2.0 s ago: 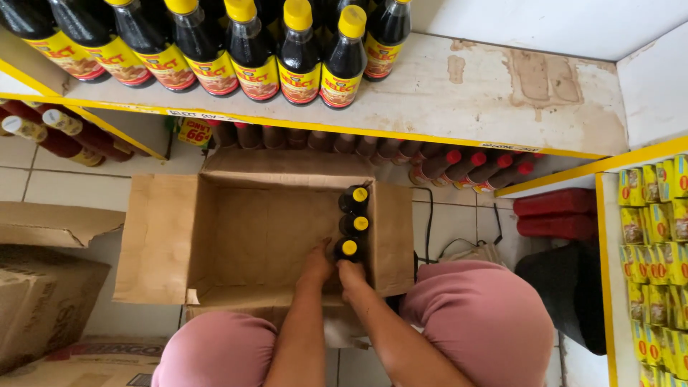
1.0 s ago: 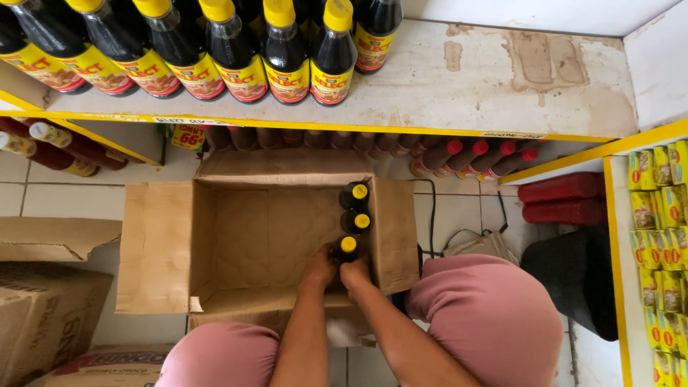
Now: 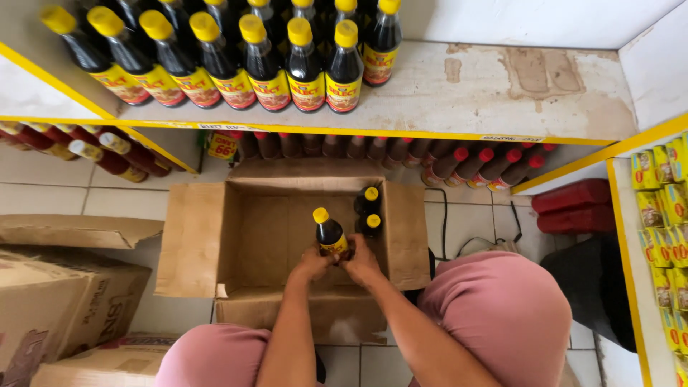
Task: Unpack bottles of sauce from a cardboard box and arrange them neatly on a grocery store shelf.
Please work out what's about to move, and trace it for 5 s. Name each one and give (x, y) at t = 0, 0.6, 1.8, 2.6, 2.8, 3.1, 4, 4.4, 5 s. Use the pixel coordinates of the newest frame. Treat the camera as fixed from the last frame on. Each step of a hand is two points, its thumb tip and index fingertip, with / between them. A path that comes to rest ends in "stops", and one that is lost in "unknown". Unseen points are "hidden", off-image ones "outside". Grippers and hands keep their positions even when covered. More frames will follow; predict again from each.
dark sauce bottle with yellow cap: (330, 233) (342, 211) (403, 85) (394, 80) (390, 79) (390, 80) (392, 76) (390, 74) (383, 77)
left hand: (337, 257)/(325, 240) (352, 242)/(342, 222) (401, 144)/(378, 102) (389, 141)/(367, 101) (389, 141)/(364, 102) (387, 141)/(362, 103) (384, 138)/(362, 101) (383, 140)/(358, 102) (361, 167)/(350, 140)
right hand: (338, 261)/(349, 237) (352, 238)/(359, 209) (397, 121)/(412, 91) (386, 119)/(396, 89) (381, 118)/(390, 91) (381, 116)/(389, 91) (380, 110)/(389, 89) (377, 113)/(387, 89) (374, 152)/(381, 143)

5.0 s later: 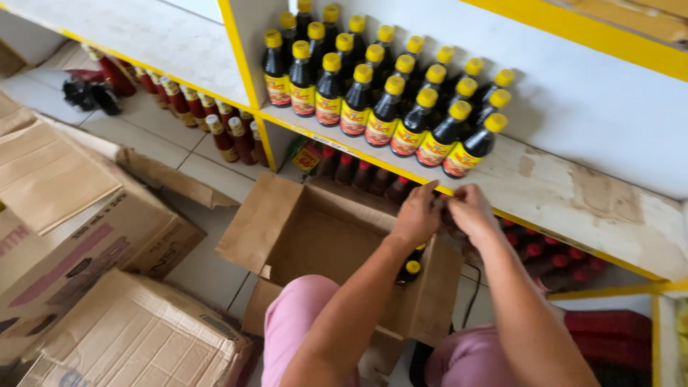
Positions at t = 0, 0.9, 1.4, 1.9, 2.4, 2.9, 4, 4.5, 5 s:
dark sauce bottle with yellow cap: (409, 271) (409, 271) (409, 271) (409, 271) (409, 271) (398, 277) (386, 280) (386, 282) (385, 266)
left hand: (437, 205)/(435, 181) (401, 286)/(402, 267) (383, 303)/(382, 293) (375, 295)/(376, 288) (377, 277)/(376, 265) (382, 278)/(384, 266) (380, 290)/(377, 264) (379, 292)/(376, 268) (377, 281)/(372, 262)
right hand: (448, 198)/(456, 195) (408, 270)/(411, 266) (391, 284)/(390, 291) (383, 277)/(378, 280) (382, 279)/(387, 279) (385, 286)/(385, 288) (382, 288)/(392, 279) (382, 288)/(394, 277) (380, 280)/(397, 270)

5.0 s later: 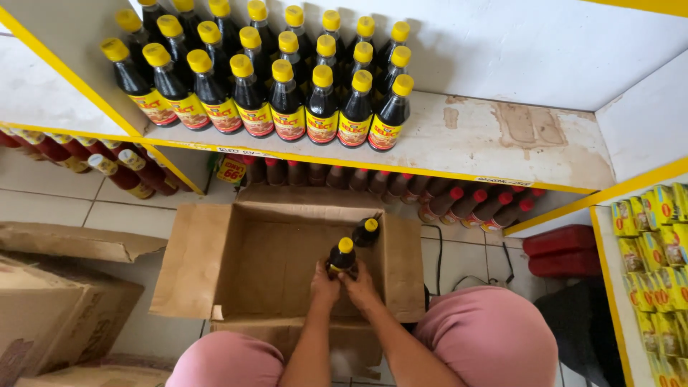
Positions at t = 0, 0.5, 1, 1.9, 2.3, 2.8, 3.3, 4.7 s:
dark sauce bottle with yellow cap: (342, 257) (355, 235) (401, 199) (463, 99) (450, 80) (432, 68) (428, 64) (431, 62)
left hand: (338, 274)/(328, 257) (350, 262)/(337, 238) (389, 235)/(375, 206) (452, 141)/(438, 121) (453, 121)/(429, 104) (448, 104)/(419, 91) (439, 97)/(412, 89) (425, 142)/(422, 133)
right hand: (340, 273)/(354, 256) (353, 258)/(362, 236) (388, 230)/(412, 201) (438, 128)/(461, 115) (429, 109)/(449, 95) (417, 98)/(433, 88) (414, 94)/(429, 77) (426, 139)/(433, 124)

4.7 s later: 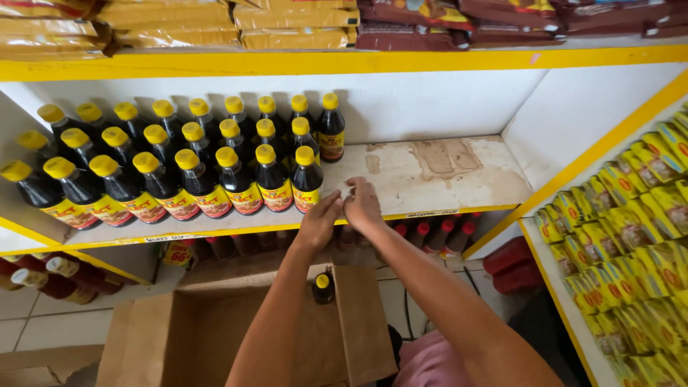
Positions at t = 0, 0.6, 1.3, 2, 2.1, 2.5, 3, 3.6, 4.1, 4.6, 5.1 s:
dark sauce bottle with yellow cap: (323, 288) (323, 288) (323, 288) (323, 288) (323, 288) (323, 288) (323, 288) (320, 293) (317, 297) (309, 302) (301, 304)
left hand: (339, 202)/(339, 193) (323, 282)/(325, 275) (332, 340)/(331, 333) (328, 326)/(327, 319) (327, 326)/(324, 319) (315, 329)/(309, 315) (320, 325)/(311, 307) (327, 323)/(319, 304) (328, 322)/(315, 305) (318, 320)/(306, 299) (319, 328)/(305, 316)
right hand: (349, 196)/(352, 180) (323, 228)/(329, 214) (305, 219)/(321, 204) (320, 238)/(329, 227) (317, 267)/(321, 266) (328, 311)/(333, 311) (328, 320)/(341, 307) (326, 322)/(340, 305) (326, 318)/(336, 310) (320, 319)/(334, 305) (312, 323)/(324, 310)

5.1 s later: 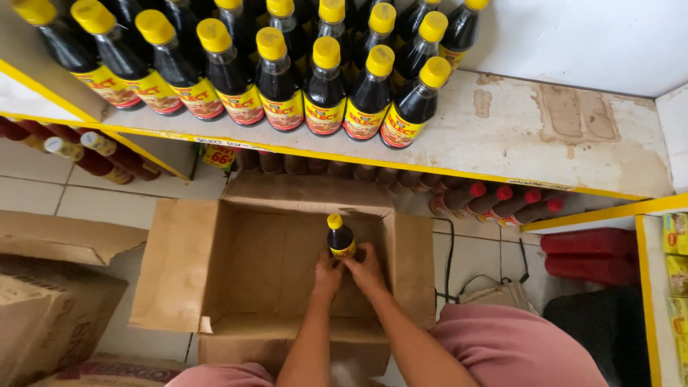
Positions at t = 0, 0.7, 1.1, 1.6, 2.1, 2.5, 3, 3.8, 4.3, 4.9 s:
dark sauce bottle with yellow cap: (341, 238) (349, 247) (404, 244) (500, 156) (494, 89) (473, 68) (467, 65) (441, 62) stops
open plain cardboard box: (295, 269) (295, 269) (295, 269) (295, 269) (295, 269) (295, 269) (295, 269) (295, 269) (300, 268) (297, 325)
left hand: (346, 260)/(333, 245) (354, 265)/(335, 245) (397, 267)/(379, 236) (483, 220)/(450, 168) (472, 160)/(461, 115) (463, 142)/(450, 101) (460, 144)/(448, 97) (408, 308)/(410, 261) (315, 317)/(313, 314) (310, 355)/(319, 330)
right hand: (344, 257)/(358, 245) (357, 271)/(363, 242) (404, 280)/(411, 232) (476, 202)/(491, 159) (472, 124)/(501, 97) (460, 98)/(484, 77) (454, 98)/(472, 78) (461, 123)/(488, 107) (448, 225)/(444, 200) (435, 239)/(428, 212)

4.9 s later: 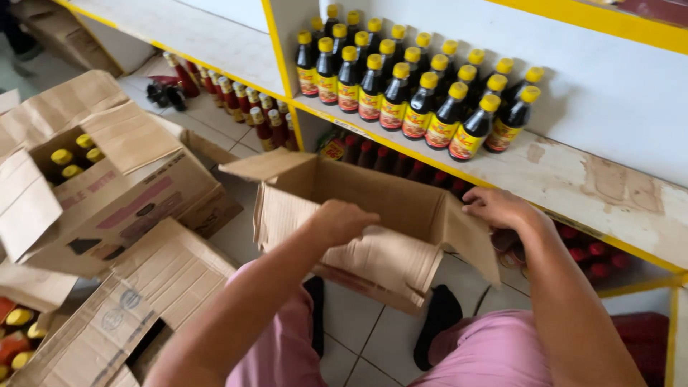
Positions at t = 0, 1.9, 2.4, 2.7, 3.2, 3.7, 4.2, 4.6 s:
left hand: (364, 232)/(373, 224) outside unknown
right hand: (466, 211)/(467, 200) (413, 245)/(411, 229) (405, 253)/(404, 238) (398, 257)/(398, 242) (325, 229)/(323, 219) (135, 198)/(130, 185) (121, 141)/(119, 113) (150, 122)/(168, 129)

